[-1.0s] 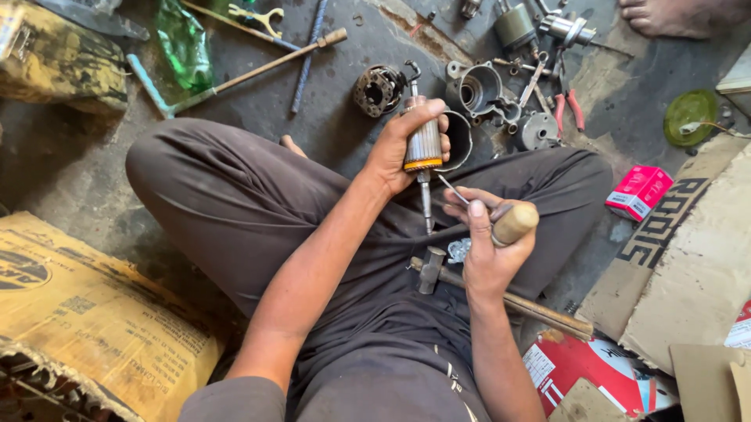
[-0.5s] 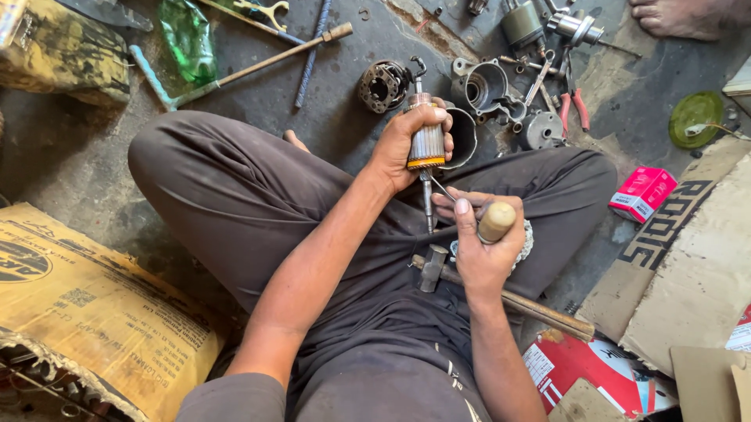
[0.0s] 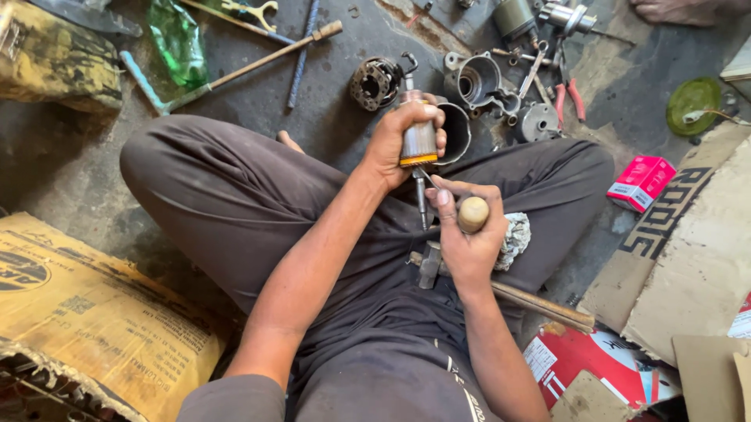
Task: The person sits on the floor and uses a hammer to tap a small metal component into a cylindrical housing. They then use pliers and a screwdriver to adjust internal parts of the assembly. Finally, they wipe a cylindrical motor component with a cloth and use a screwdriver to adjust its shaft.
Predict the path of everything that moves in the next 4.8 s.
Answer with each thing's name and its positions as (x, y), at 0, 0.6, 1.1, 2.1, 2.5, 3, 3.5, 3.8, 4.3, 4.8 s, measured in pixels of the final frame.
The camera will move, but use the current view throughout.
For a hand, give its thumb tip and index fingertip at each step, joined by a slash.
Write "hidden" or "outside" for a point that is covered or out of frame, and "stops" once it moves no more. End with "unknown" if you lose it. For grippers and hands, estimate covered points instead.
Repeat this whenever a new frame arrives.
wooden-handled screwdriver: (462, 205) (485, 219) (488, 219) (477, 211) (489, 220) (470, 212) (489, 218) (484, 217) (485, 206) (489, 213)
left hand: (426, 110)/(432, 103) (420, 107)/(435, 109) (419, 90)/(434, 96) (433, 106)/(444, 97) (427, 94)/(446, 97) (429, 96)/(446, 98) (414, 87)/(440, 88) (413, 89)/(439, 89) (405, 84)/(434, 91) (419, 94)/(434, 99)
right hand: (447, 193)/(459, 191) (463, 205)/(483, 211) (465, 201)/(484, 209) (458, 197)/(476, 202) (470, 205)/(490, 211) (452, 197)/(469, 204) (470, 204)/(487, 211) (463, 201)/(482, 208) (467, 195)/(481, 199) (471, 200)/(486, 203)

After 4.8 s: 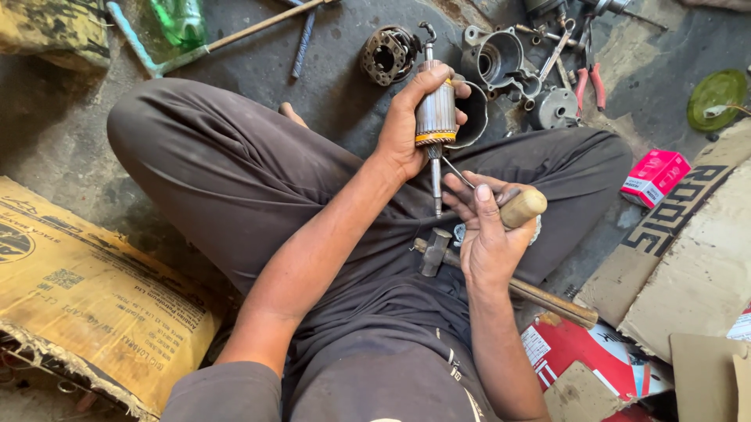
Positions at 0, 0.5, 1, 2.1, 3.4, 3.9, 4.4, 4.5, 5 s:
wooden-handled screwdriver: (502, 203) (497, 196) (502, 204) (486, 198) (497, 192) (550, 260) (505, 286) (548, 272) (617, 290)
crumpled white-blue cloth: (461, 234) (461, 234) (461, 234) (461, 234) (461, 234) (461, 234) (471, 247) (478, 243) (498, 236)
left hand: (437, 71)/(452, 77) (440, 73)/(455, 80) (434, 65)/(461, 69) (438, 69)/(462, 64) (449, 87)/(454, 72) (444, 82)/(453, 71) (443, 79)/(452, 69) stops
right hand: (485, 188)/(500, 192) (478, 180)/(494, 184) (491, 189)/(502, 194) (467, 182)/(484, 184) (475, 178)/(494, 183) (530, 252)/(552, 251) (492, 292)/(501, 281) (516, 273)/(535, 269) (589, 274)/(604, 277)

